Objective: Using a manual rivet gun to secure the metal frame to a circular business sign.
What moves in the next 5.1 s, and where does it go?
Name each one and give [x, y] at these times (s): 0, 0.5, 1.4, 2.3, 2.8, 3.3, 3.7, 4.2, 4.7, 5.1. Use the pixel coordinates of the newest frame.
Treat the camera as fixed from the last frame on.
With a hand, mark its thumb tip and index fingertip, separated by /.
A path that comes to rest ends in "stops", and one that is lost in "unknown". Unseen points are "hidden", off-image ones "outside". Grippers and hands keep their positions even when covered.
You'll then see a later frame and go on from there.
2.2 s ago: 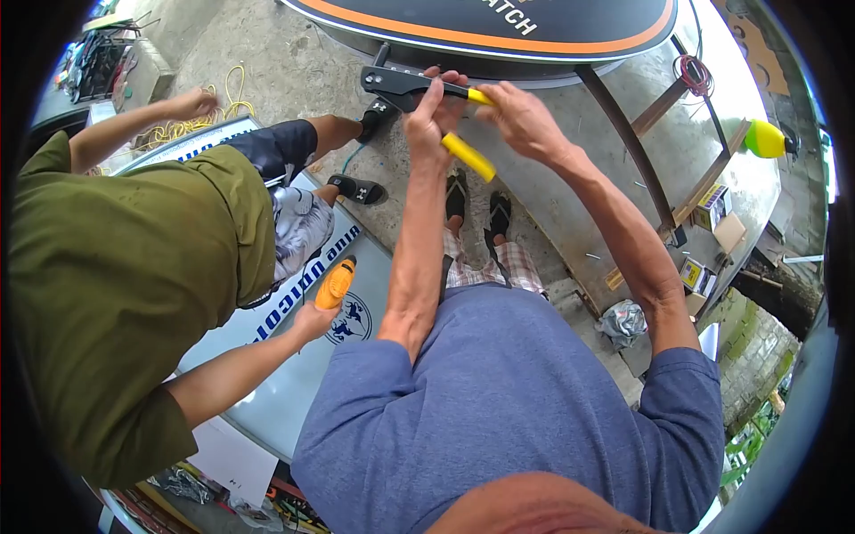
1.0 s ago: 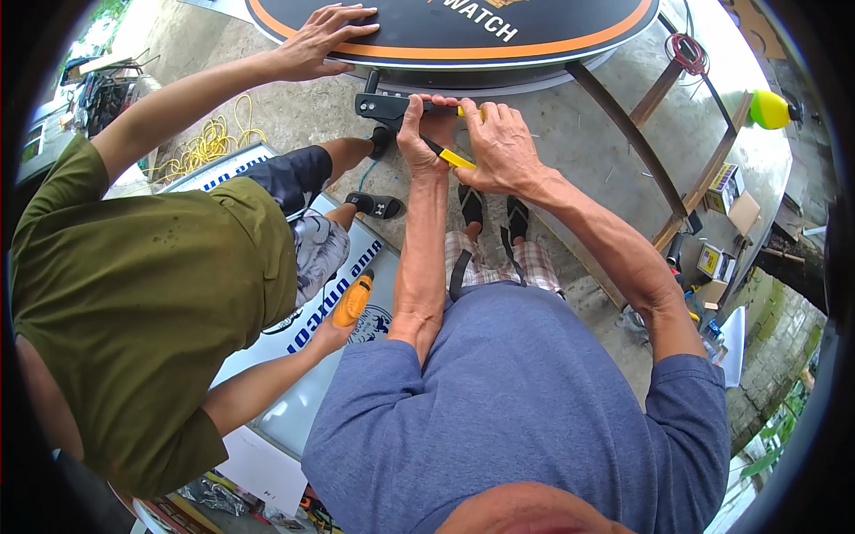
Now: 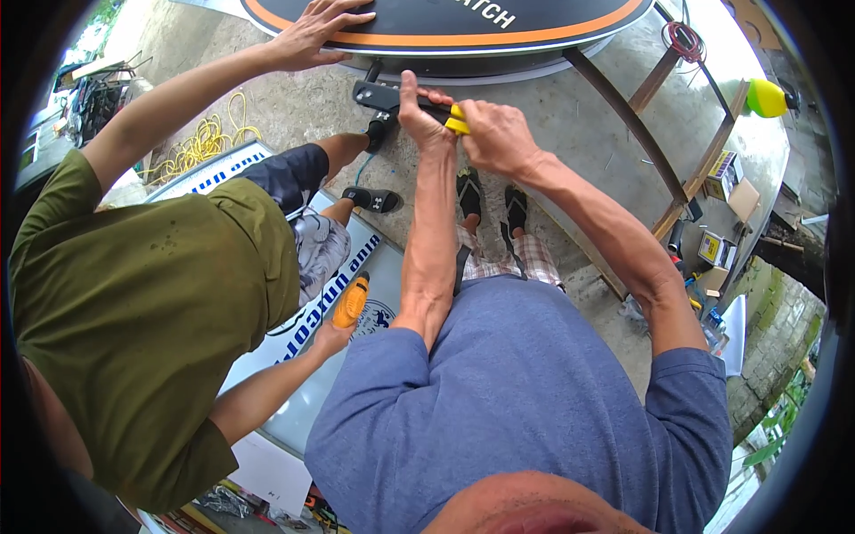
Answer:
black hand rivet gun with yellow grips: [412, 105] [516, 174] [586, 211] [579, 220] [586, 212] [609, 219] [631, 271] [632, 312] [660, 292] [673, 286]
single silver blind rivet: hidden hidden hidden hidden hidden hidden [689, 229] [677, 270] [705, 257] [709, 249]
left hand: [401, 77]/[418, 98] [534, 154]/[540, 174] [588, 213]/[584, 206] [573, 210]/[574, 204] [577, 202]/[581, 196] [601, 213]/[605, 209] [618, 261]/[632, 258] [620, 304]/[636, 301] [648, 284]/[664, 286] [664, 281]/[671, 278]
right hand: [469, 140]/[470, 119] [525, 230]/[544, 195] [649, 209]/[643, 199] [651, 183]/[652, 163] [619, 129]/[616, 126] [641, 117]/[639, 111] [707, 222]/[698, 212] [701, 261]/[692, 252] [724, 251]/[717, 242] [717, 248]/[711, 240]

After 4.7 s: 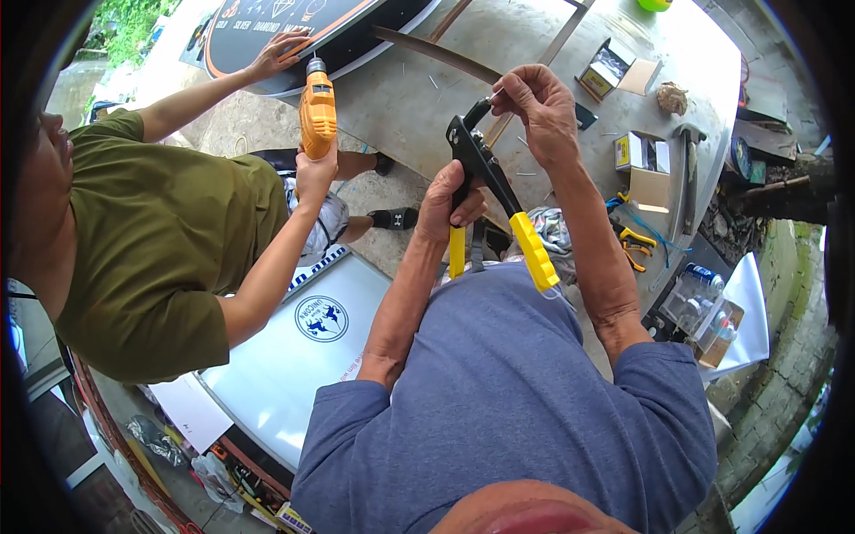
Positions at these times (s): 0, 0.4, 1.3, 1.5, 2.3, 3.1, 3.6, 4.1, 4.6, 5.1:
black hand rivet gun with yellow grips: [481, 172] [501, 162] [490, 170] [483, 178] [478, 190] [423, 201] [440, 201] [447, 200] stops
single silver blind rivet: [493, 97] [510, 95] [501, 108] [489, 119] [484, 135] [403, 143] [428, 151] [432, 149] stops
left hand: [446, 160]/[486, 165] [468, 152]/[498, 156] [481, 160]/[491, 160] [473, 168]/[485, 169] [467, 166]/[484, 170] [386, 175]/[421, 176] [416, 173]/[440, 182] [423, 173]/[443, 181] stops
right hand: [510, 77]/[507, 78] [518, 86]/[512, 86] [536, 185]/[521, 181] [526, 191]/[514, 187] [520, 198]/[507, 201] [518, 208]/[511, 209] stops

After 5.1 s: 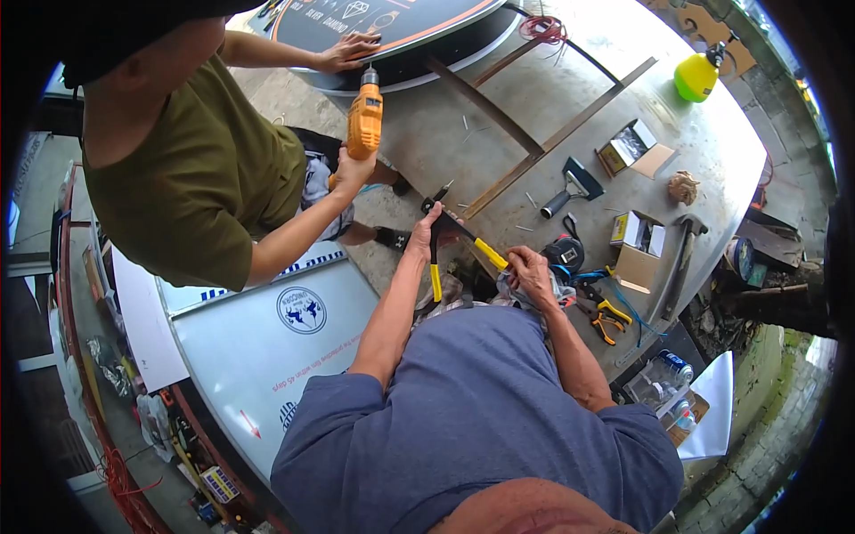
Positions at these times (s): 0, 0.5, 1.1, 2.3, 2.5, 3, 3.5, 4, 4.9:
right hand: [512, 256]/[507, 255] [510, 258]/[505, 258] [510, 259]/[506, 258] [509, 259]/[505, 258] [509, 259]/[505, 257] [509, 260]/[505, 259] [509, 256]/[505, 256] [635, 147]/[633, 139] [628, 147]/[628, 141]

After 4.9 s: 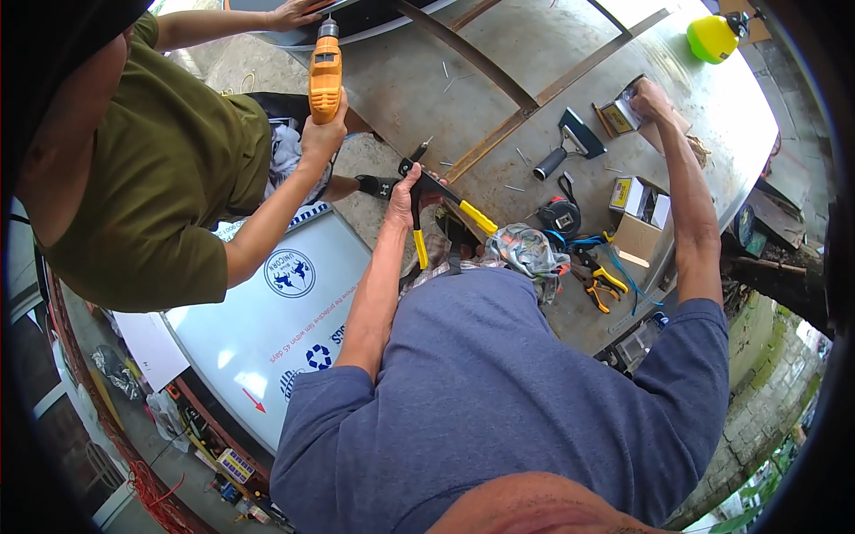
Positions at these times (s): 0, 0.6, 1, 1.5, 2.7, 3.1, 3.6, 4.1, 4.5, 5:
single silver blind rivet: [429, 140] [430, 139] [429, 139] [427, 139] [432, 141] [429, 140] [432, 145] [430, 142] [429, 141] [410, 142]
small bunch of silver blind rivets: hidden hidden hidden [640, 91] hidden [455, 79] stops
left hand: [414, 163]/[430, 173] [417, 163]/[434, 174] [414, 163]/[432, 173] [413, 164]/[431, 176] [417, 163]/[433, 174] [417, 165]/[431, 176] [422, 165]/[433, 175] [416, 167]/[430, 178] [417, 166]/[430, 175] [393, 172]/[416, 179]
right hand: [636, 100]/[636, 93] [639, 97]/[638, 90] [637, 96]/[636, 92] [639, 94]/[640, 90] [448, 79]/[447, 81] [506, 27]/[502, 20] [596, 34]/[607, 31] [548, 39]/[544, 38] [498, 65]/[491, 65] [542, 52]/[536, 48]

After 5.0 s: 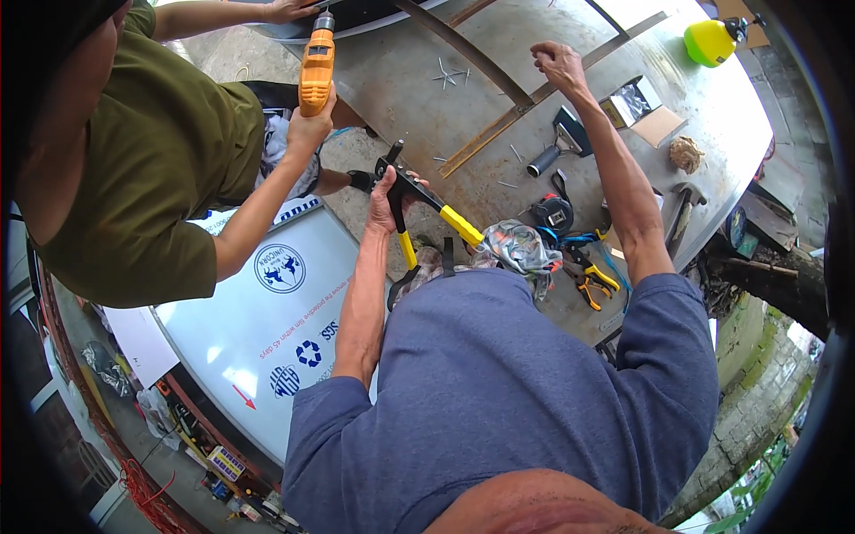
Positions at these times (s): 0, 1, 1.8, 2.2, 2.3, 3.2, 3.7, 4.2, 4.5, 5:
black hand rivet gun with yellow grips: [409, 195] [434, 156] [448, 228] [439, 250] [441, 247] [426, 225] [431, 182] [402, 56] [392, 27] [389, 26]
single silver blind rivet: [403, 139] [459, 87] [466, 145] [433, 176] [431, 180] [409, 164] [393, 104] [344, 32] [344, 14] [349, 10]
left hand: [385, 168]/[409, 176] [427, 169]/[448, 141] [442, 246]/[434, 196] [421, 184]/[433, 157] [422, 179]/[432, 162] [365, 251]/[367, 251] [367, 255]/[371, 256] [362, 168]/[377, 167] [339, 60]/[346, 56] [357, 37]/[346, 24]
right hand: [537, 52]/[531, 48] [433, 221]/[472, 143] [444, 223]/[445, 199] [431, 262]/[418, 223] [437, 258]/[419, 223] [435, 223]/[414, 206] [416, 180]/[412, 164] [394, 65]/[386, 41] [386, 31]/[376, 18] [392, 28]/[379, 15]

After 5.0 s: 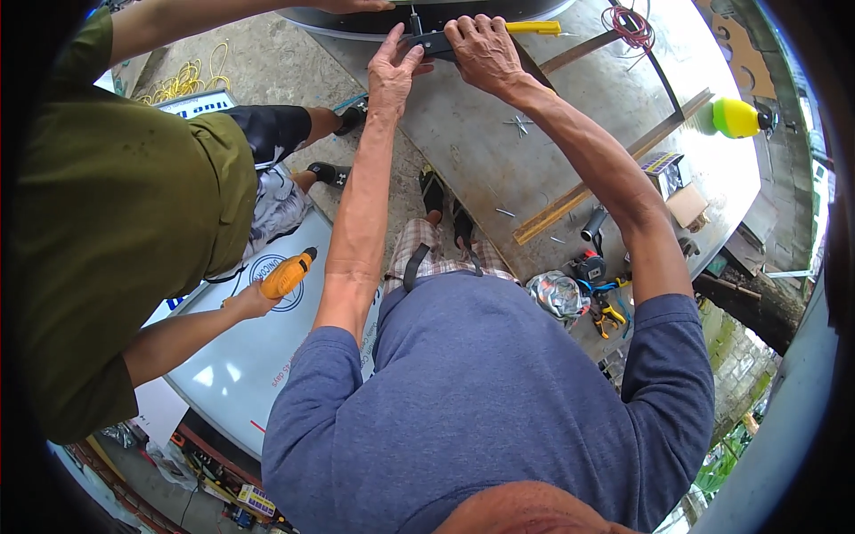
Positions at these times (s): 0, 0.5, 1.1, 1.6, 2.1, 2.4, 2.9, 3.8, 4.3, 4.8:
left hand: [421, 48]/[402, 25] [412, 43]/[396, 25] [416, 43]/[428, 38] [410, 42]/[423, 35] [453, 26]/[466, 23] [455, 24]/[473, 26] [453, 24]/[465, 30] [438, 30]/[465, 30] [435, 19]/[466, 31] [481, 62]/[471, 35]
right hand: [462, 45]/[452, 25] [455, 46]/[447, 26] [452, 49]/[450, 27] [489, 105]/[500, 28] [509, 89]/[504, 17] [525, 79]/[516, 21] [512, 47]/[506, 35] [516, 100]/[511, 24] [524, 52]/[517, 36] [516, 21]/[509, 14]

